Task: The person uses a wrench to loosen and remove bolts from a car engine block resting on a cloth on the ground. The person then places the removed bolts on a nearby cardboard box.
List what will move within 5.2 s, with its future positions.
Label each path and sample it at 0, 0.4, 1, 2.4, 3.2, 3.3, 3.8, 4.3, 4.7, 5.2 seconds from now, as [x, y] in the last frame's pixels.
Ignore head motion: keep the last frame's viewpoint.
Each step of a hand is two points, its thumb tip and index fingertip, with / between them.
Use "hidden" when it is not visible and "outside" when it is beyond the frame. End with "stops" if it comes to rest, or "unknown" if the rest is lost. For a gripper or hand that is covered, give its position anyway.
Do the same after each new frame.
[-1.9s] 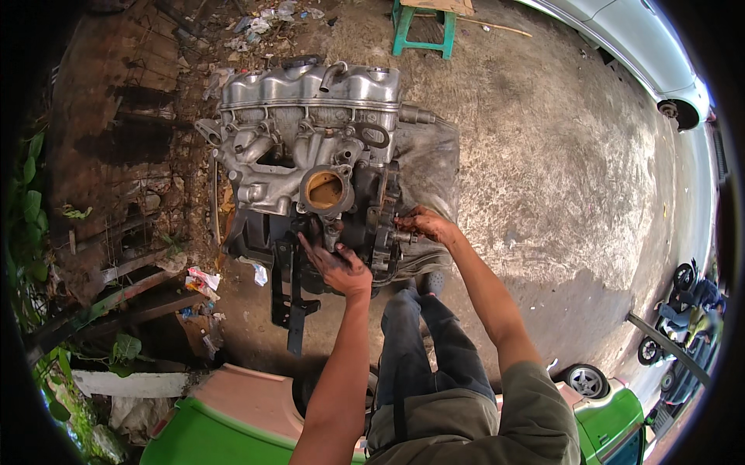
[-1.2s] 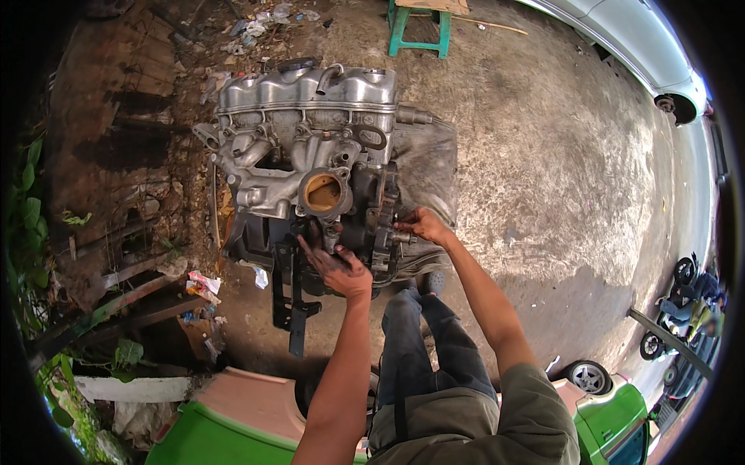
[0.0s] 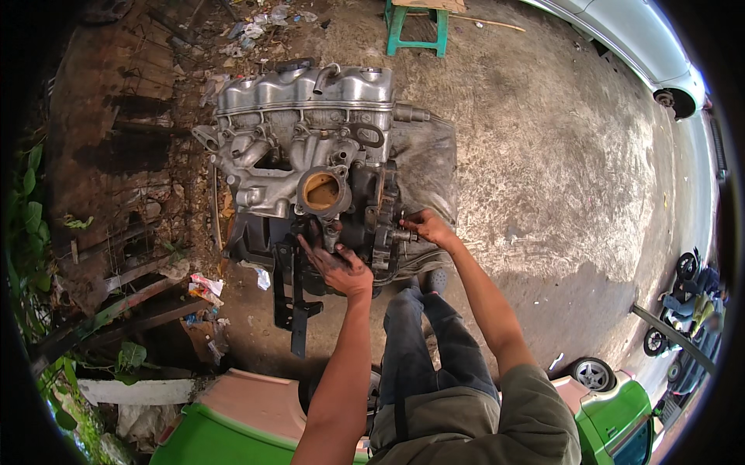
small metal wrench: [403, 221] [402, 221] [399, 222] [404, 220] [409, 227] [411, 228] [426, 204] [422, 193] [413, 196] [403, 200]
left hand: [337, 242]/[311, 232] [337, 242]/[312, 232] [337, 244]/[313, 232] [337, 244]/[314, 232] [339, 241]/[313, 228] [339, 241]/[314, 227] [341, 239]/[316, 226] [339, 236]/[314, 226] [342, 244]/[316, 238] [343, 258]/[320, 254]
right hand: [400, 224]/[405, 227] [397, 224]/[401, 220] [398, 226]/[398, 223] [398, 223]/[399, 220] [403, 214]/[406, 222] [407, 213]/[408, 220] [418, 200]/[422, 209] [430, 202]/[424, 194] [421, 201]/[416, 193] [414, 203]/[407, 196]

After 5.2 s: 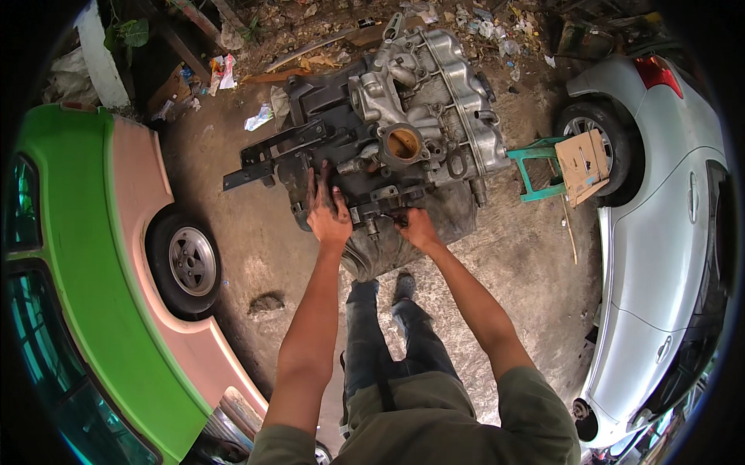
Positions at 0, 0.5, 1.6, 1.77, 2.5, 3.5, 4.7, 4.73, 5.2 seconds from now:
small metal wrench: [395, 215] [395, 216] [407, 218] [403, 217] [397, 221] [391, 224] [385, 229] [385, 228] [403, 219]
right hand: [397, 226]/[399, 218] [401, 226]/[399, 218] [412, 229]/[411, 220] [410, 231]/[408, 222] [395, 234]/[393, 219] [392, 232]/[391, 220] [385, 231]/[385, 220] [385, 230]/[386, 219] [411, 216]/[403, 216]

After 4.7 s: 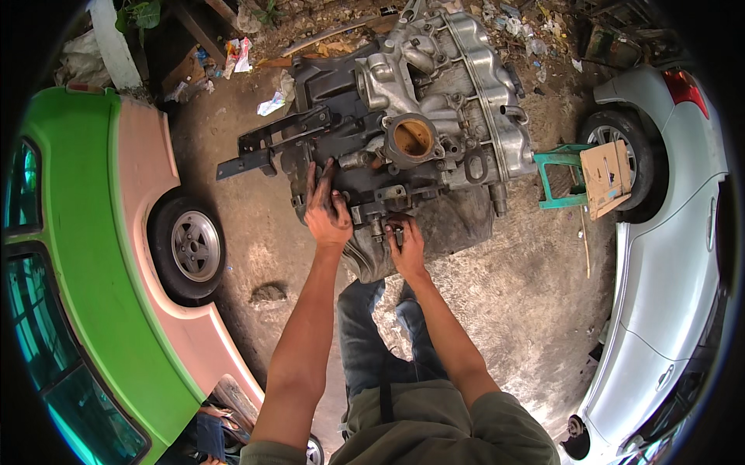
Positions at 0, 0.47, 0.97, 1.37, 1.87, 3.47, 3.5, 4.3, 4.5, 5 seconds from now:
small metal wrench: [393, 228] [414, 219] [403, 230] [397, 234] [395, 232] [402, 230] [403, 229] [402, 228] [400, 231] [410, 214]
right hand: [393, 230]/[395, 219] [422, 217]/[415, 215] [399, 227]/[400, 221] [395, 233]/[394, 220] [393, 233]/[393, 218] [395, 233]/[398, 227] [395, 232]/[398, 226] [399, 229]/[397, 220] [398, 232]/[395, 222] [415, 210]/[409, 212]

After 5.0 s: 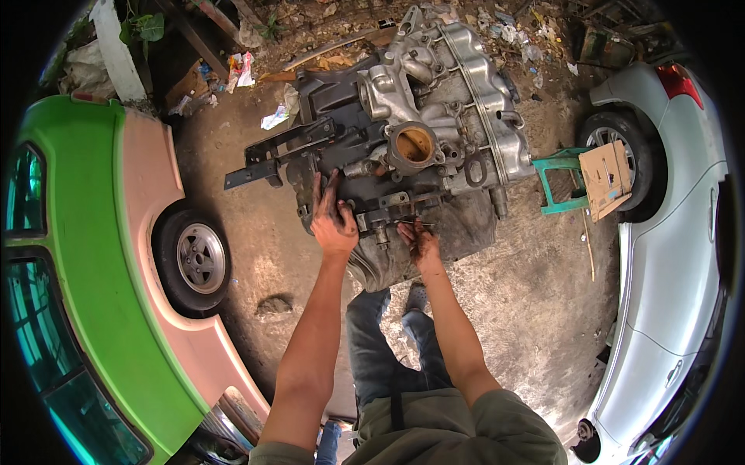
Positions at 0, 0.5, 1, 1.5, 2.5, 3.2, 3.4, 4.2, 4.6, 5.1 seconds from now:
small metal wrench: [413, 223] [416, 230] [407, 227] [401, 234] [421, 223] [411, 234] [403, 237] [393, 235] [399, 230] [404, 229]
right hand: [418, 219]/[412, 221] [410, 232]/[411, 230] [399, 230]/[405, 223] [399, 248]/[403, 221] [416, 219]/[416, 219] [404, 235]/[408, 232] [396, 238]/[404, 227] [396, 238]/[403, 220] [397, 231]/[396, 221] [398, 228]/[405, 223]

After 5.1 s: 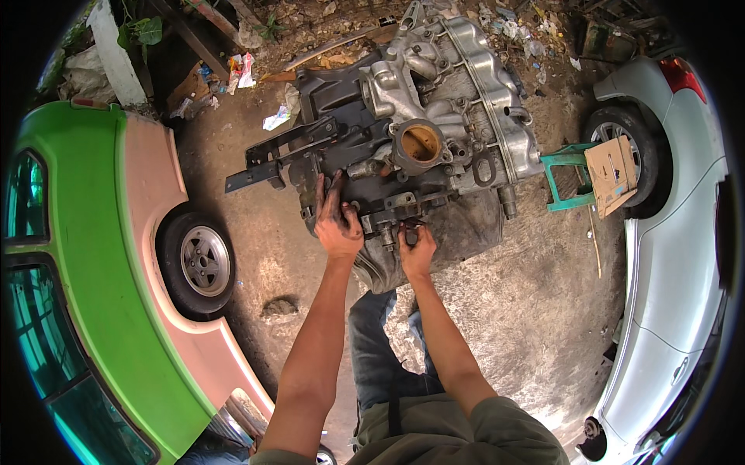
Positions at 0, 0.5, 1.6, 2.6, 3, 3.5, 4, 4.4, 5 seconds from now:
small metal wrench: [410, 229] [417, 226] [418, 233] [404, 236] [423, 224] [431, 225] [410, 236] [406, 235] [402, 238]
right hand: [404, 228]/[411, 223] [415, 226]/[410, 220] [410, 229]/[411, 230] [404, 243]/[404, 223] [403, 224]/[409, 218] [423, 221]/[418, 221] [404, 231]/[407, 226] [404, 234]/[407, 224] [401, 241]/[403, 226]

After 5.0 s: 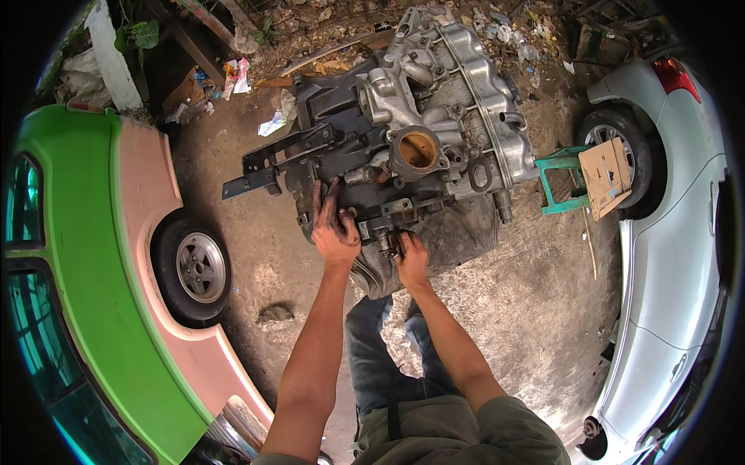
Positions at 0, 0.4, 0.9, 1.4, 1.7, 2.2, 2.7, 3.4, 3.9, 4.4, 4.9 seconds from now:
small metal wrench: [398, 244] [397, 244] [419, 228] [419, 238] [407, 242] [424, 227] [425, 231] [401, 242] [420, 228] [425, 231] [404, 242]
right hand: [397, 247]/[398, 232] [397, 244]/[397, 231] [412, 225]/[409, 223] [409, 232]/[410, 230] [397, 236]/[403, 233] [411, 224]/[413, 218] [415, 228]/[414, 224] [397, 251]/[402, 227] [405, 227]/[407, 224] [416, 228]/[414, 227] [400, 247]/[402, 229]

